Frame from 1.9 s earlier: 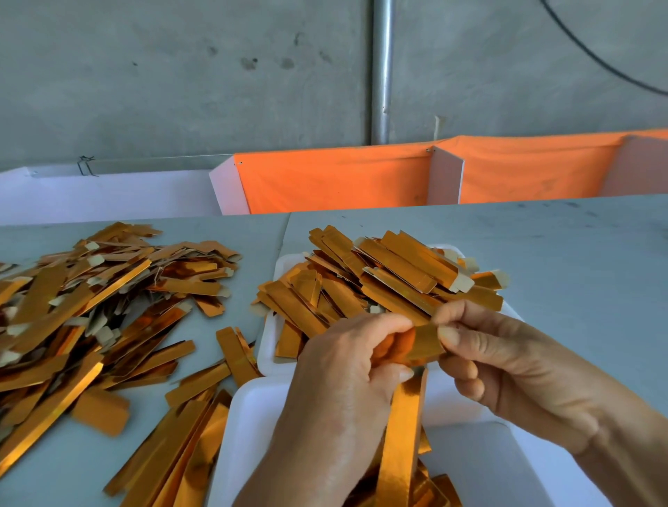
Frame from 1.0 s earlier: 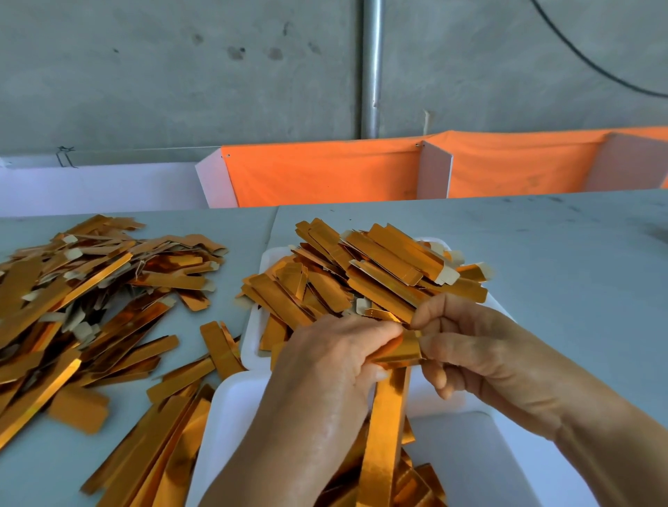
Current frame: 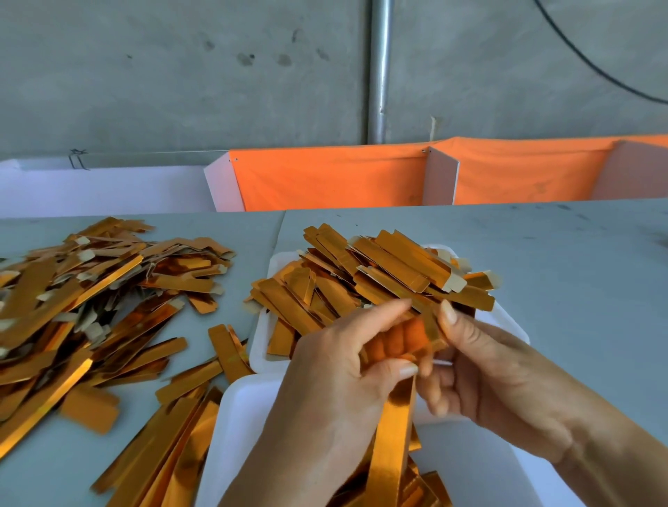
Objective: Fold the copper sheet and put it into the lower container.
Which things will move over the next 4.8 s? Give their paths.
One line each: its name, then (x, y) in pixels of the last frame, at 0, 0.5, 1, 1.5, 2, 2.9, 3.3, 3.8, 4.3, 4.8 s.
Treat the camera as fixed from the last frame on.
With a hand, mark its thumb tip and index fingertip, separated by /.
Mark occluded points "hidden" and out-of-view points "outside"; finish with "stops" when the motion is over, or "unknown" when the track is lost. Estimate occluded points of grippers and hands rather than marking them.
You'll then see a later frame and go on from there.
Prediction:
copper foil sheet folded into a slim box: (415, 335) (377, 328) (393, 341) (397, 341) (401, 354) (404, 351) (391, 347) (398, 357) (406, 363) (399, 358)
left hand: (418, 356)/(437, 293) (385, 319)/(381, 243) (372, 328)/(394, 286) (412, 336)/(393, 266) (400, 324)/(411, 287) (434, 351)/(415, 288) (414, 361)/(408, 311) (422, 373)/(429, 310) (424, 377)/(430, 312) (421, 375)/(424, 321)
right hand: (453, 312)/(419, 354) (394, 403)/(399, 377) (415, 311)/(407, 329) (410, 339)/(407, 336) (416, 340)/(399, 342) (416, 339)/(403, 340) (438, 334)/(422, 329) (445, 355)/(431, 338) (425, 358)/(431, 358) (435, 359)/(415, 348)

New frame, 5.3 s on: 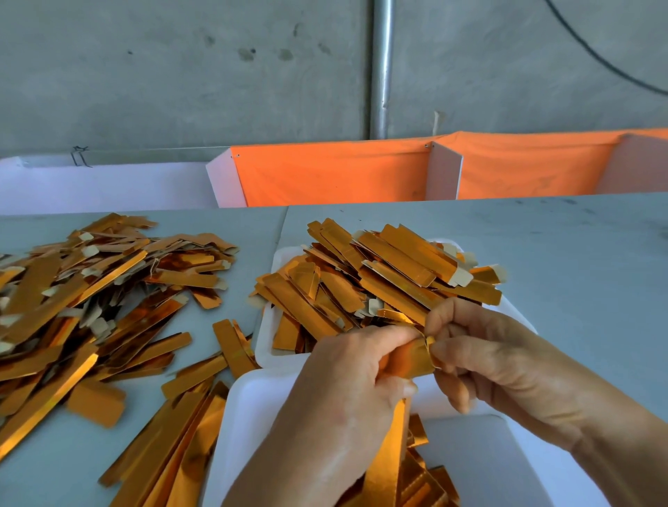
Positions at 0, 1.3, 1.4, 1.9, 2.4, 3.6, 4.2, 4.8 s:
copper foil sheet folded into a slim box: (409, 358) (411, 348) (414, 345) (422, 375) (447, 496) hidden hidden hidden
copper foil sheet folded into a slim box: hidden hidden hidden hidden hidden (407, 439) (408, 350) (423, 341)
left hand: (425, 371)/(434, 315) (431, 369)/(441, 307) (433, 365)/(441, 302) (455, 396)/(411, 281) (440, 365)/(401, 288) (388, 402)/(393, 403) (412, 340)/(414, 321) (435, 357)/(433, 315)
right hand: (430, 357)/(427, 346) (441, 339)/(417, 330) (445, 335)/(420, 327) (435, 352)/(431, 366) (436, 402)/(428, 417) (418, 415)/(411, 420) (450, 321)/(434, 333) (453, 325)/(424, 306)

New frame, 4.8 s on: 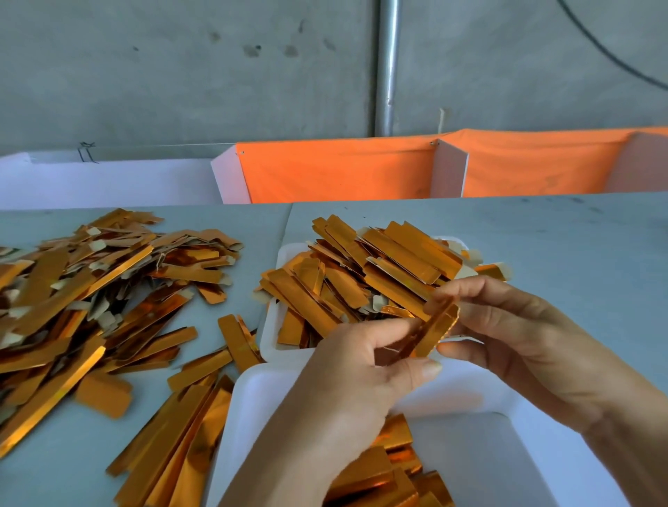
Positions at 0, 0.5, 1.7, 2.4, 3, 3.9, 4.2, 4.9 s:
copper foil sheet folded into a slim box: (428, 337) (420, 316) (421, 322) (416, 325) (415, 323) (420, 333) (419, 333) (419, 342)
left hand: (440, 353)/(438, 312) (432, 322)/(428, 275) (456, 330)/(424, 248) (429, 341)/(421, 280) (422, 336)/(427, 281) (422, 347)/(436, 285) (417, 350)/(432, 286) (418, 354)/(435, 293)
right hand: (459, 320)/(430, 302) (466, 338)/(439, 313) (457, 307)/(430, 313) (464, 316)/(439, 307) (462, 322)/(449, 309) (464, 307)/(442, 318) (457, 332)/(435, 318) (434, 341)/(436, 326)

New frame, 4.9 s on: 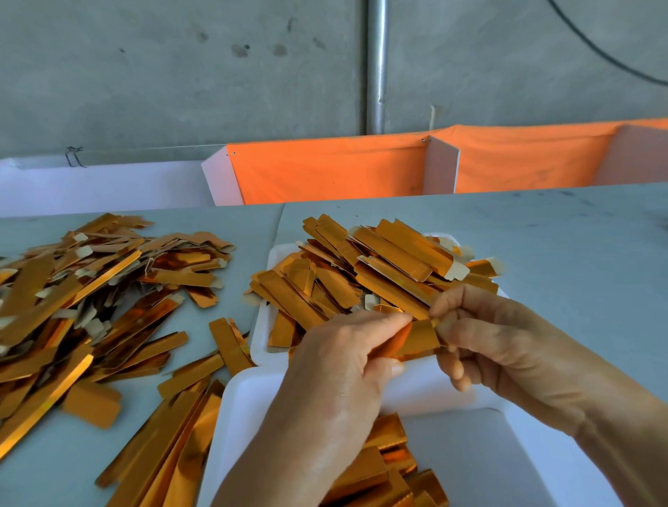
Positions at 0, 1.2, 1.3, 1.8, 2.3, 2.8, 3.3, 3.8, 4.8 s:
copper foil sheet folded into a slim box: (409, 341) (409, 345) (413, 341) (374, 328) (403, 340) (403, 329) (417, 341) (414, 343) (408, 343)
left hand: (408, 353)/(424, 291) (426, 358)/(446, 296) (425, 350)/(445, 302) (411, 311)/(364, 277) (392, 322)/(414, 309) (398, 315)/(396, 264) (407, 316)/(420, 281) (444, 345)/(423, 275) (442, 353)/(442, 309)
right hand: (424, 340)/(426, 324) (458, 337)/(433, 332) (458, 312)/(406, 326) (384, 418)/(398, 385) (413, 316)/(421, 307) (399, 337)/(407, 329) (423, 346)/(411, 341) (423, 335)/(410, 334) (438, 339)/(438, 333)

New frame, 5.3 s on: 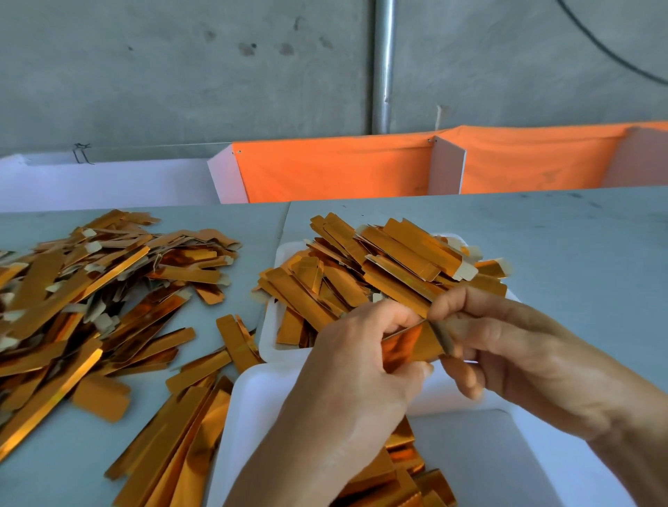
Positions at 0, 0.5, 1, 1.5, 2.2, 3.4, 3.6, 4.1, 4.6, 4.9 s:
copper foil sheet folded into a slim box: (411, 346) (412, 351) (413, 352) (416, 349) (418, 343) (419, 332) (416, 332) (413, 338) (409, 326) (409, 330)
left hand: (442, 356)/(440, 319) (439, 357)/(443, 320) (441, 359)/(433, 316) (446, 356)/(439, 328) (458, 357)/(451, 329) (452, 361)/(434, 299) (448, 323)/(440, 282) (416, 304)/(422, 305) (440, 328)/(433, 303) (446, 335)/(434, 293)
right hand: (447, 335)/(428, 328) (436, 348)/(433, 340) (443, 348)/(431, 339) (437, 343)/(432, 335) (474, 330)/(438, 318) (418, 318)/(412, 323) (419, 329)/(413, 326) (416, 327)/(404, 324) (447, 310)/(435, 301) (435, 314)/(437, 321)

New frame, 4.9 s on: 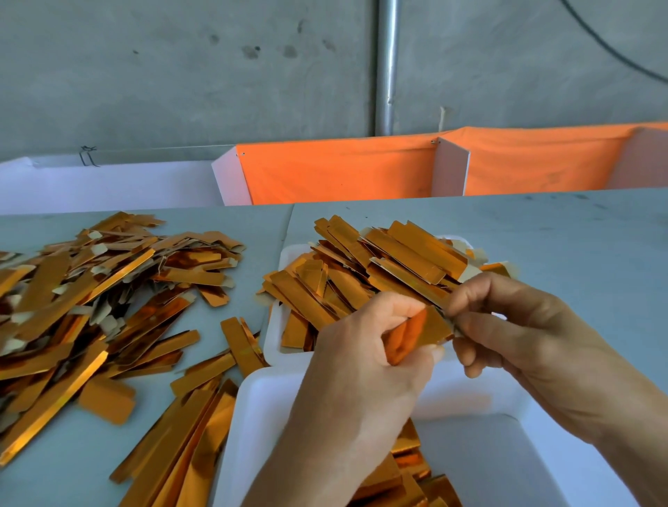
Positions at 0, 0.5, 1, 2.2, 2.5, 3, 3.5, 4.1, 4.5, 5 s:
copper foil sheet folded into a slim box: (415, 335) (422, 341) (419, 347) (420, 352) (421, 353) (425, 342) (425, 340) (431, 344) (413, 368) (450, 463)
left hand: (453, 340)/(440, 298) (456, 352)/(446, 315) (461, 358)/(462, 327) (457, 365)/(447, 304) (454, 365)/(452, 306) (473, 373)/(464, 308) (462, 372)/(459, 321) (473, 379)/(465, 321) (452, 385)/(436, 318) (391, 347)/(386, 357)
right hand: (441, 319)/(443, 326) (467, 322)/(443, 314) (455, 347)/(448, 327) (438, 342)/(445, 345) (445, 340)/(440, 338) (475, 334)/(454, 314) (478, 329)/(456, 319) (478, 339)/(442, 314) (461, 315)/(443, 333) (411, 327)/(399, 330)

